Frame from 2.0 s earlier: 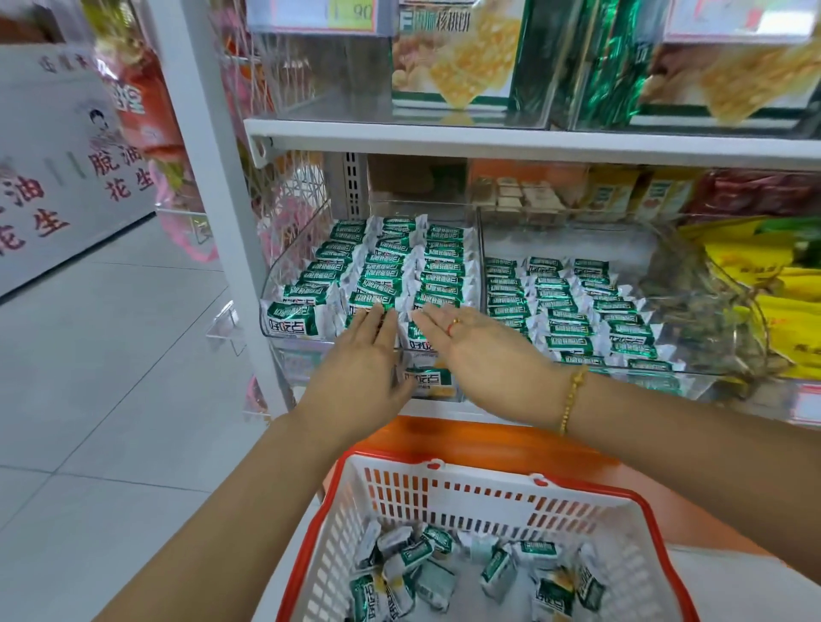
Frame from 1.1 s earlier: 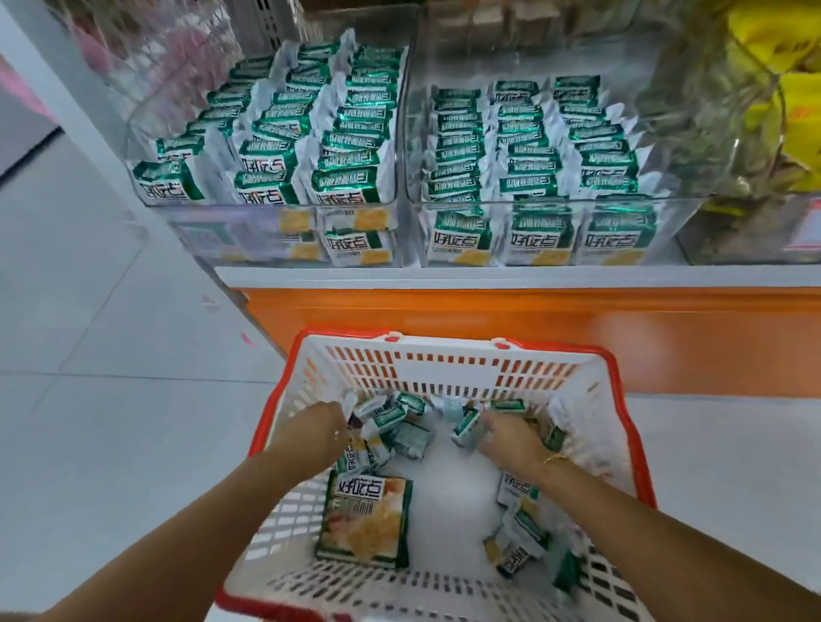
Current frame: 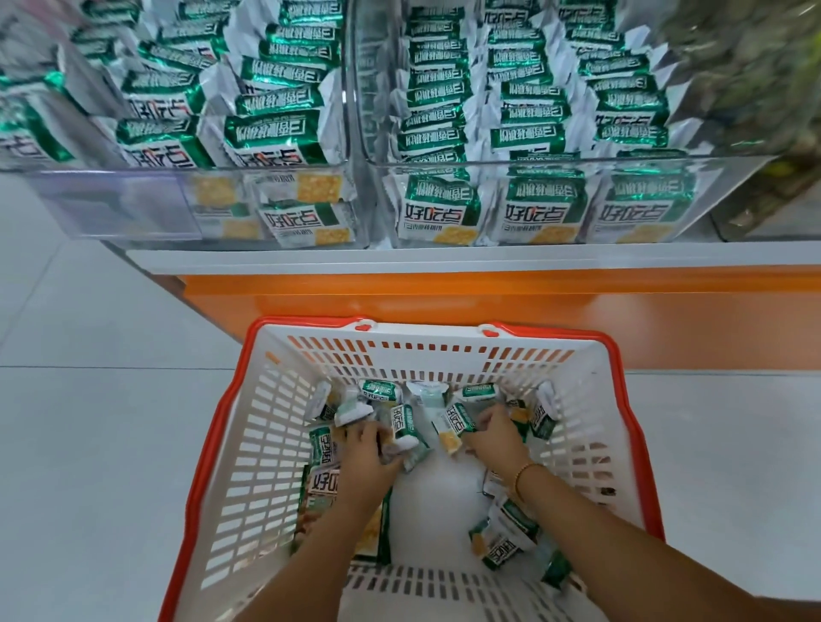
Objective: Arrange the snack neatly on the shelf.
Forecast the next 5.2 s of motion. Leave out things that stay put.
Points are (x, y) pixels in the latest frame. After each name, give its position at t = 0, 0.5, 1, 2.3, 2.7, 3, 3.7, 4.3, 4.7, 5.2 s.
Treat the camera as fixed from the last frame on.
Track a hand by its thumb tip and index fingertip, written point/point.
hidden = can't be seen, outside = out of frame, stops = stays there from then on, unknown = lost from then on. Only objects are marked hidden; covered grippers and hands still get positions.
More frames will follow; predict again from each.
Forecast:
small green-white cracker packet: (452, 426) (446, 417) (416, 387) outside outside outside stops
small green-white cracker packet: (403, 427) (402, 417) (405, 415) outside outside stops
small green-white cracker packet: (427, 394) (427, 394) (427, 394) (427, 394) (427, 394) (427, 394) (427, 394) (421, 403) (427, 411) (424, 397)
left hand: (403, 453)/(386, 435) (419, 434)/(406, 439) (411, 420)/(422, 393) (296, 183)/(294, 124) (284, 191)/(293, 128) (292, 210)/(292, 151) (320, 412)/(319, 398) (385, 405)/(384, 374) (373, 404)/(383, 379) (356, 393)/(360, 399)
right hand: (462, 436)/(479, 419) (456, 434)/(457, 414) (437, 406)/(432, 384) outside outside outside (427, 411)/(432, 412) (426, 401)/(422, 387) (427, 413)/(425, 408) (430, 411)/(420, 393)

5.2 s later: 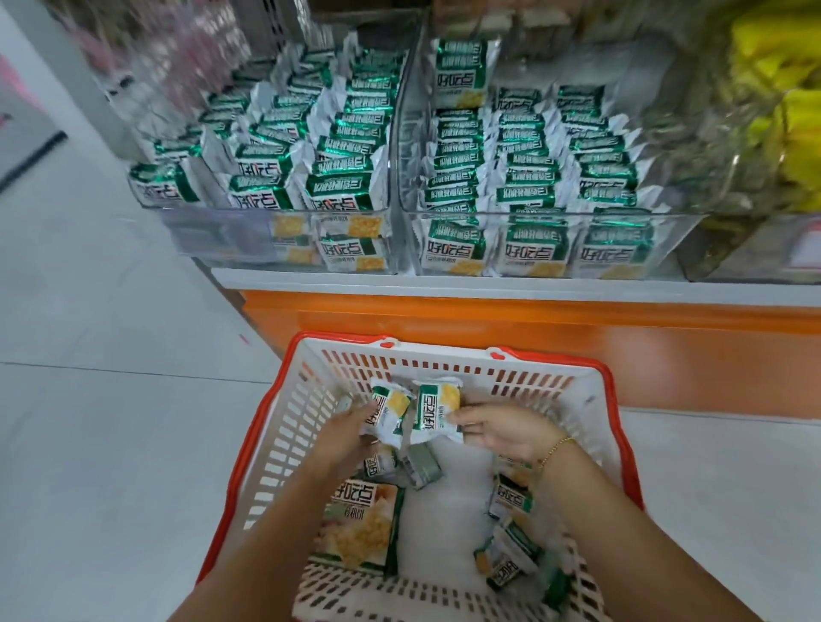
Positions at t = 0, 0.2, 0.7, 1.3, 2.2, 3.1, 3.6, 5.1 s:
small green-white cracker packet: (436, 410) (425, 386) (427, 343) (454, 237) (461, 97) (452, 96) stops
small green-white cracker packet: (387, 410) (395, 386) (381, 337) (435, 189) (460, 73) stops
small green-white cracker packet: (380, 462) (380, 462) (380, 462) (380, 462) (380, 462) (380, 462) (374, 461) (400, 412)
small green-white cracker packet: (342, 453) (342, 453) (342, 453) (342, 453) (342, 453) (342, 453) (343, 454) (378, 423)
left hand: (376, 403)/(380, 410) (389, 391)/(395, 395) (421, 372)/(409, 325) (461, 262)/(431, 189) (388, 219)/(383, 151) (327, 454)/(317, 468) (347, 476)/(340, 463) (397, 388)/(401, 396)
right hand: (441, 421)/(433, 406) (431, 404)/(423, 384) (408, 391)/(416, 357) (446, 276)/(429, 196) (455, 131)/(452, 64) (403, 471)/(414, 459) (379, 454)/(366, 435) (394, 409)/(407, 395)

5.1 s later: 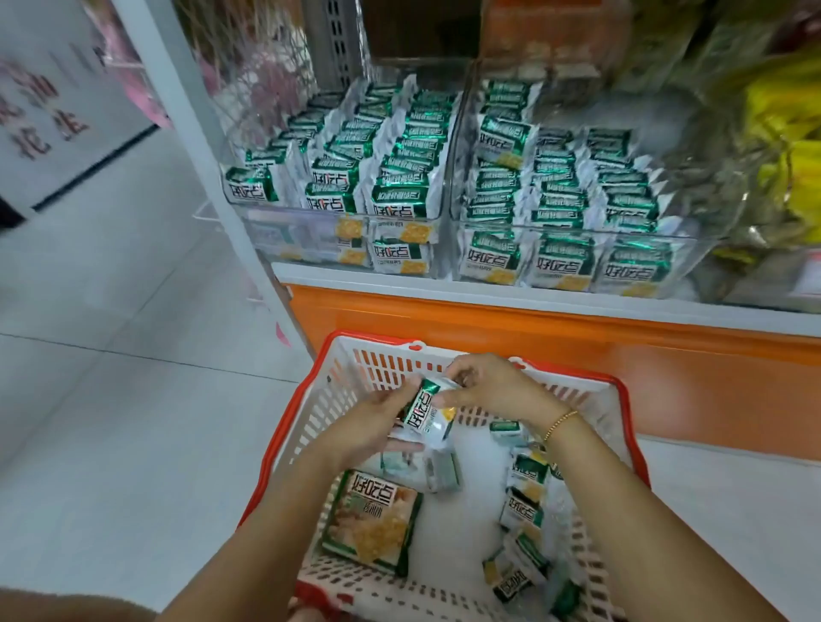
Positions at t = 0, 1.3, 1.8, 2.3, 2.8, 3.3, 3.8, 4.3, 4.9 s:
small green-white cracker packet: (426, 410) (518, 143) (497, 172) (494, 200) stops
small green-white cracker packet: (407, 417) (515, 117) (498, 148) stops
small green-white cracker packet: (443, 469) (443, 469) (443, 469) (443, 469) (436, 471) (449, 480) (458, 408) (468, 349) (464, 266)
small green-white cracker packet: (403, 464) (403, 464) (403, 464) (403, 464) (397, 444) (400, 444) (402, 421) (426, 389) (421, 265)
left hand: (430, 381)/(428, 394) (462, 223)/(458, 174) (456, 235)/(461, 193) (350, 421)/(341, 431) (391, 457)/(392, 429) (392, 453)/(402, 422) (408, 437)/(392, 427) (434, 404)/(438, 399) (456, 273)/(462, 260)
right hand: (425, 401)/(437, 391) (511, 149)/(556, 110) (506, 162)/(550, 117) (431, 418)/(450, 415) (455, 505)/(430, 452) (466, 490)/(440, 466) (464, 414)/(450, 401) (477, 344)/(472, 351) (460, 277)/(478, 263)

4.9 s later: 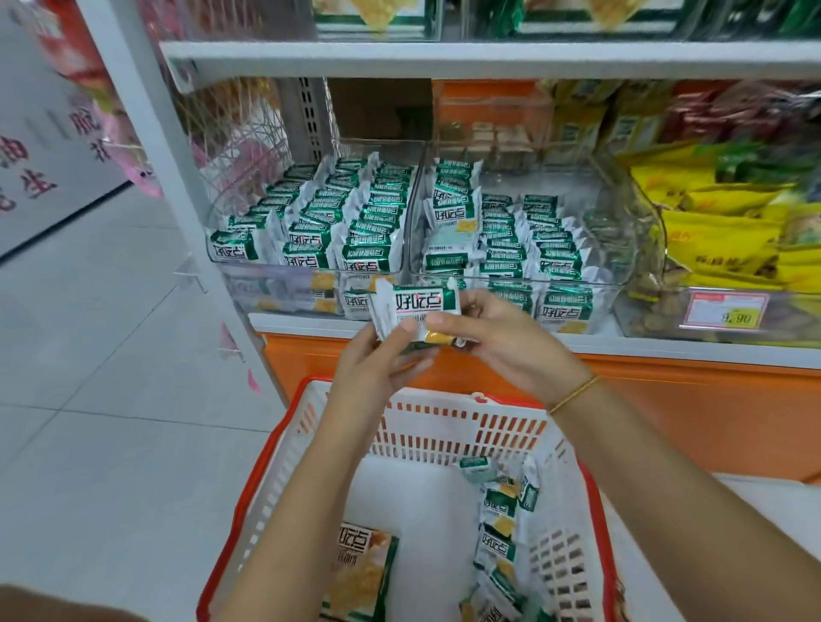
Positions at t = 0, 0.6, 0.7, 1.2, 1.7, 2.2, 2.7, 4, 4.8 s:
small green-white cracker packet: (448, 253) (463, 243) (467, 239) (449, 221) (451, 211) stops
small green-white cracker packet: (422, 312) (525, 169) (518, 181) (528, 211) (454, 231) (465, 233) (460, 237) hidden hidden
small green-white cracker packet: (385, 312) (522, 198) (518, 208) (530, 236) (449, 219) (463, 225) (454, 217) hidden hidden
small green-white cracker packet: (499, 507) (499, 507) (499, 507) (499, 507) (499, 507) (499, 507) (499, 507) (493, 518) (468, 524)
small green-white cracker packet: hidden hidden hidden hidden hidden hidden hidden outside (396, 513)
left hand: (415, 318)/(420, 307) (462, 251)/(465, 221) (449, 259)/(463, 241) (453, 219)/(464, 197) (445, 187)/(464, 187) (452, 248)/(483, 191) (448, 252)/(452, 235) (468, 613)/(463, 601) (394, 504)/(380, 514)
right hand: (417, 321)/(434, 308) (516, 184)/(515, 186) (508, 198)/(514, 198) (525, 229)/(528, 223) (450, 250)/(465, 231) (446, 260)/(458, 212) (467, 229)/(489, 235) (503, 490)/(499, 483) (468, 542)/(488, 527)

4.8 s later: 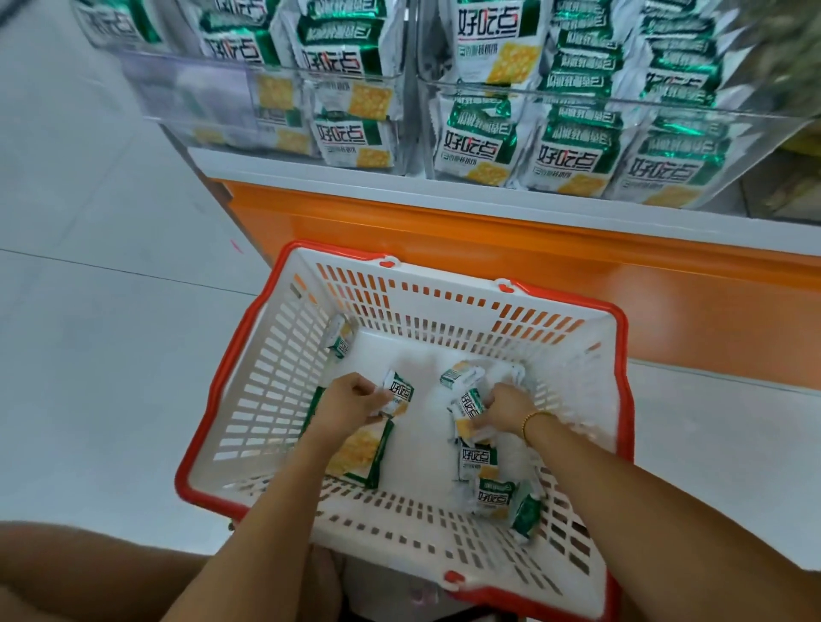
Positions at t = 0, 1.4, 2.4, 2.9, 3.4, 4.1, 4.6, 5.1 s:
small green-white cracker packet: (470, 408) (602, 26) (489, 51) (485, 72) stops
small green-white cracker packet: (395, 392) (523, 72) (496, 22) (495, 32) stops
small green-white cracker packet: (457, 376) (457, 376) (457, 376) (457, 376) (453, 384) (482, 369) (439, 309) (438, 208)
small green-white cracker packet: (476, 459) (476, 459) (476, 459) (476, 459) (469, 420) (468, 424) (417, 350) (422, 264)
left hand: (390, 390)/(374, 398) (635, 31)/outside (464, 153)/(468, 85) (384, 391)/(376, 398) (459, 422)/(436, 414) (472, 432)/(463, 436) (414, 335)/(423, 321) (422, 224)/(416, 192)
right hand: (468, 428)/(490, 419) (640, 27)/(600, 22) (486, 42)/outside (470, 369)/(489, 372) (451, 405)/(451, 356) (479, 379)/(488, 349) (447, 316)/(440, 306) (439, 234)/(438, 186)

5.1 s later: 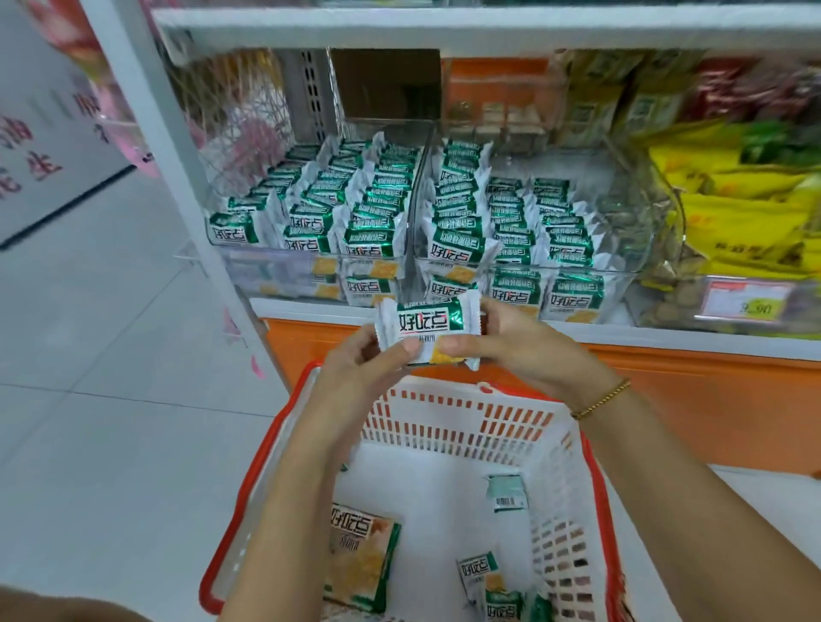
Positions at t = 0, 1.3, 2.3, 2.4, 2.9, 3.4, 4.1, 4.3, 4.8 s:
small green-white cracker packet: (431, 330) (516, 168) (500, 163) stops
small green-white cracker packet: (430, 359) (513, 144) hidden hidden hidden hidden hidden hidden (517, 151)
small green-white cracker packet: (480, 575) (480, 575) (480, 575) (480, 575) (480, 575) (481, 567) (447, 541) (424, 511) (428, 460)
small green-white cracker packet: (503, 607) (503, 607) (503, 607) (503, 607) (503, 607) (503, 607) (469, 575) (457, 537) (452, 457)
left hand: (426, 338)/(419, 321) (482, 275)/(460, 226) (506, 271)/(474, 195) (499, 276)/(471, 211) (454, 534)/(449, 532) (464, 559)/(463, 567) (428, 549)/(428, 547) (414, 517)/(412, 508) (418, 456)/(426, 445)
right hand: (436, 344)/(431, 316) (505, 175)/(543, 138) (477, 152)/(484, 156) (484, 159)/(496, 179) (505, 527)/(522, 527) (528, 565)/(516, 552) (473, 584)/(484, 567) (462, 534)/(465, 521) (460, 447)/(466, 458)

